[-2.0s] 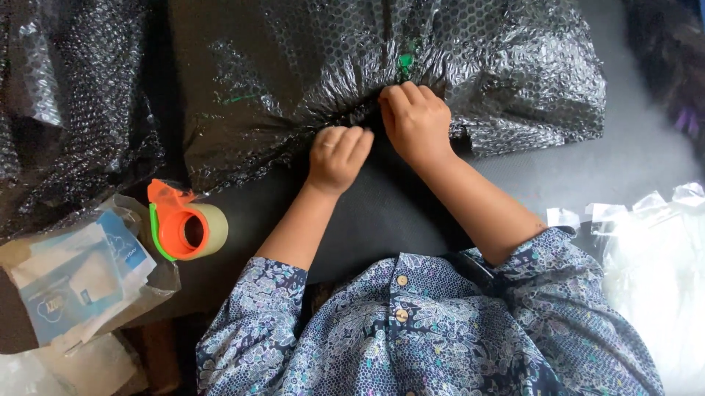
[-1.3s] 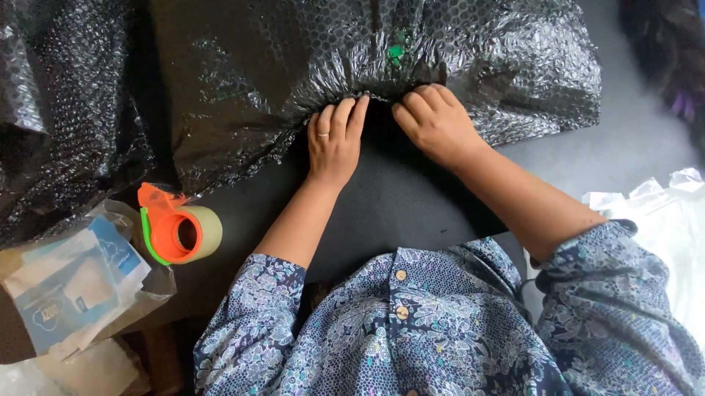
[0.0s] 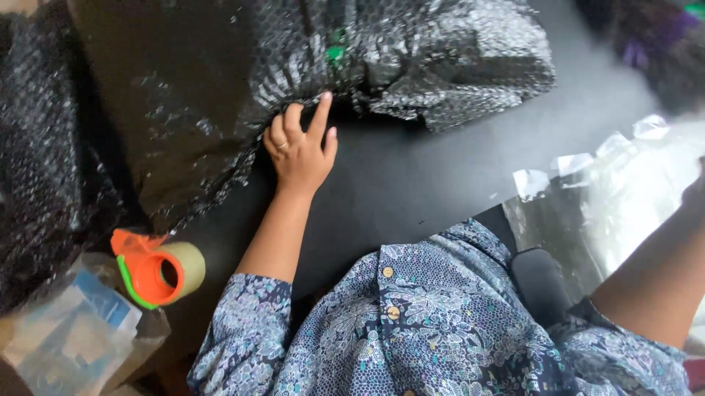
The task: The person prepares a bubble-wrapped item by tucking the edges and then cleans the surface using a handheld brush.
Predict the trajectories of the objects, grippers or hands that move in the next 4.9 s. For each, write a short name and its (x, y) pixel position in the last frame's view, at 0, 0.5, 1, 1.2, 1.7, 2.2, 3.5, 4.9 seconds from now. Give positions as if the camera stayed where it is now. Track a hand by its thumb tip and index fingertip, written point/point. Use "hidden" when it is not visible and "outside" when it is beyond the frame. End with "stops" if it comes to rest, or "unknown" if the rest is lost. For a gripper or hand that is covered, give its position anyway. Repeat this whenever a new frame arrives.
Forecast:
black bubble-wrapped package: (303, 57) (303, 57) (303, 57) (303, 57) (303, 57) (303, 57) (303, 57) (337, 65)
clear tape strip: (650, 129) (662, 129) (658, 135) (372, 164) (304, 100) (303, 91) hidden hidden
left hand: (333, 128)/(330, 96) (332, 128)/(327, 101) (330, 128)/(327, 102) (306, 126)/(322, 102) (298, 125)/(306, 96) (303, 132)/(311, 105) (151, 168)/(133, 153) (300, 232)/(295, 226)

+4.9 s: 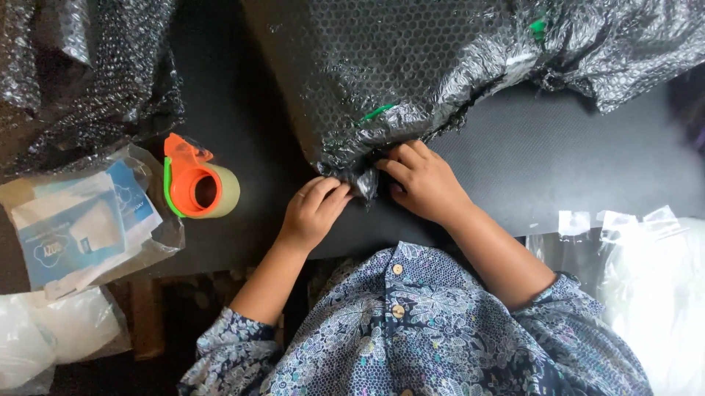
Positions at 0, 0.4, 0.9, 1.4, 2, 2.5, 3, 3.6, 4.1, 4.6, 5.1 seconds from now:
black bubble-wrapped package: (446, 49) (449, 54) (451, 53) (449, 55) (454, 52) (492, 39) (486, 54) stops
clear tape strip: (661, 220) (661, 220) (661, 220) (661, 220) (661, 220) (661, 220) (661, 220) (675, 193) (682, 181) (511, 149) (389, 125)
left hand: (349, 194)/(349, 185) (369, 191)/(366, 167) (360, 176)/(365, 167) (365, 163)/(365, 162) (359, 161)/(359, 153) (358, 124)/(350, 129) (342, 132)/(340, 138) (344, 137)/(340, 142) (345, 133)/(338, 137) (362, 139)/(358, 141) (364, 137)/(365, 144)
right hand: (395, 188)/(384, 166) (390, 159)/(391, 161) (388, 169)/(391, 172) (376, 172)/(379, 180) (396, 165)/(379, 148) (425, 172)/(417, 146) (702, 236)/outside (654, 202)/(667, 204) (686, 205)/(689, 202) (515, 186)/(501, 177) (388, 134)/(398, 142)

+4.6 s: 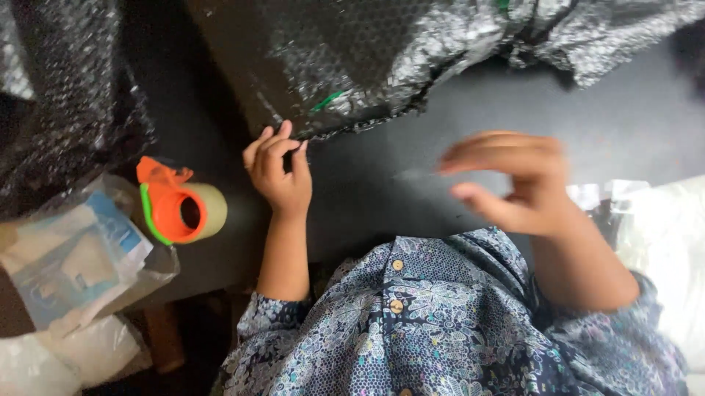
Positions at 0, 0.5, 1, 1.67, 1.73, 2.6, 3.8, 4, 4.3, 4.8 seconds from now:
black bubble-wrapped package: (402, 38) (402, 38) (402, 38) (402, 38) (402, 38) (404, 65) (297, 60) (294, 61) (295, 57) (311, 53)
clear tape strip: (419, 174) (295, 140) (298, 118) (294, 124) hidden hidden hidden hidden hidden hidden
left hand: (298, 138)/(294, 143) (301, 135)/(303, 145) (302, 134)/(301, 139) (298, 133)/(292, 134) (298, 135)/(290, 135) (293, 140)/(282, 94) (382, 154)/(388, 146) (383, 147)/(377, 157) (395, 157)/(389, 170) (400, 127)/(403, 134)
right hand: (461, 185)/(448, 170) (318, 134)/(334, 139) (322, 124)/(314, 95) (309, 128)/(311, 102) (310, 146)/(303, 113) (578, 56)/(618, 26) (406, 161)/(409, 128) (408, 170)/(408, 126) (401, 187)/(405, 139) (486, 163)/(515, 137)

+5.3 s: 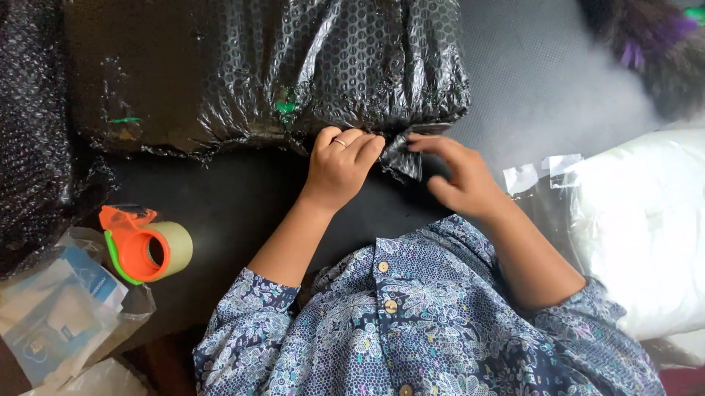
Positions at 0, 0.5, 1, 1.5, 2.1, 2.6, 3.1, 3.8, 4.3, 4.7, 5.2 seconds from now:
clear tape strip: (564, 168) (564, 168) (564, 168) (564, 168) (564, 168) (564, 168) (564, 168) (564, 168) (551, 142) (469, 116) hidden
left hand: (378, 139)/(382, 144) (384, 137)/(390, 142) (375, 127)/(382, 121) (334, 154)/(334, 156) (336, 155)/(334, 148) (329, 137)/(328, 132) (420, 156)/(418, 126) (435, 166)/(407, 122) (444, 176)/(417, 130) (453, 180)/(435, 147) (467, 163)/(448, 180)
right hand: (434, 179)/(417, 150) (400, 161)/(394, 137) (420, 128)/(426, 126) (414, 119)/(434, 105) (413, 122)/(435, 107) (413, 120)/(435, 105) (416, 113)/(423, 102) (526, 199)/(516, 199) (532, 174)/(534, 182) (432, 161)/(434, 156) (403, 111)/(397, 116)

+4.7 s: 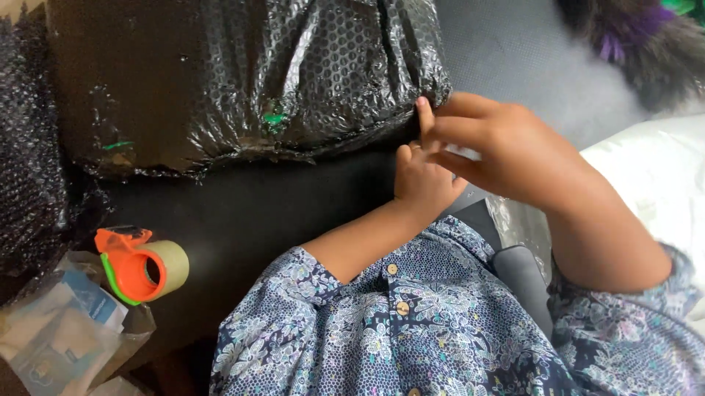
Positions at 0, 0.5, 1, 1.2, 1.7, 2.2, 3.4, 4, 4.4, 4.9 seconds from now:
left hand: (463, 166)/(443, 132) (478, 149)/(457, 168) (466, 149)/(454, 169) (456, 149)/(447, 172) (297, 166)/(298, 155) (300, 152)/(299, 156) (342, 159)/(343, 157) (312, 132)/(293, 128) (276, 168)/(254, 131) (102, 118)/(68, 116)
right hand: (432, 155)/(434, 150) (403, 97)/(396, 103) (401, 109)/(403, 104) (400, 114)/(399, 97) (431, 97)/(425, 80) (373, 111)/(365, 104) (570, 190)/(591, 189) (542, 176)/(540, 184) (548, 184)/(556, 188) outside

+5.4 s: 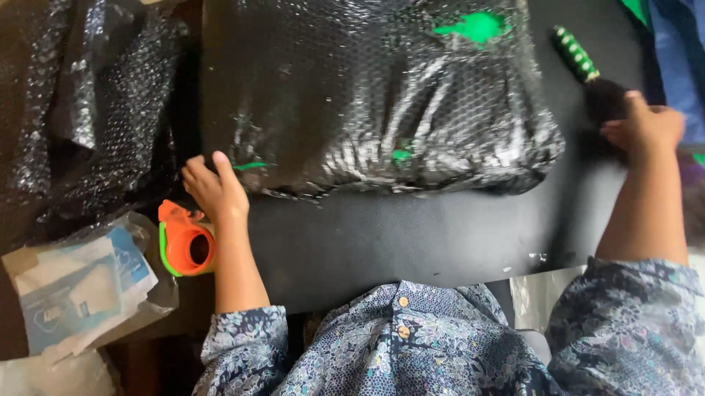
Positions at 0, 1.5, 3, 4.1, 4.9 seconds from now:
feather duster with green handle: (628, 116) (260, 175) (348, 9) (427, 7) outside
left hand: (217, 156)/(205, 160) (320, 216)/(279, 169) (313, 210)/(280, 170) stops
right hand: (630, 92)/(628, 111) (439, 142)/(417, 117) (459, 63)/(458, 52) (534, 77)/(535, 74) (558, 81)/(564, 51)

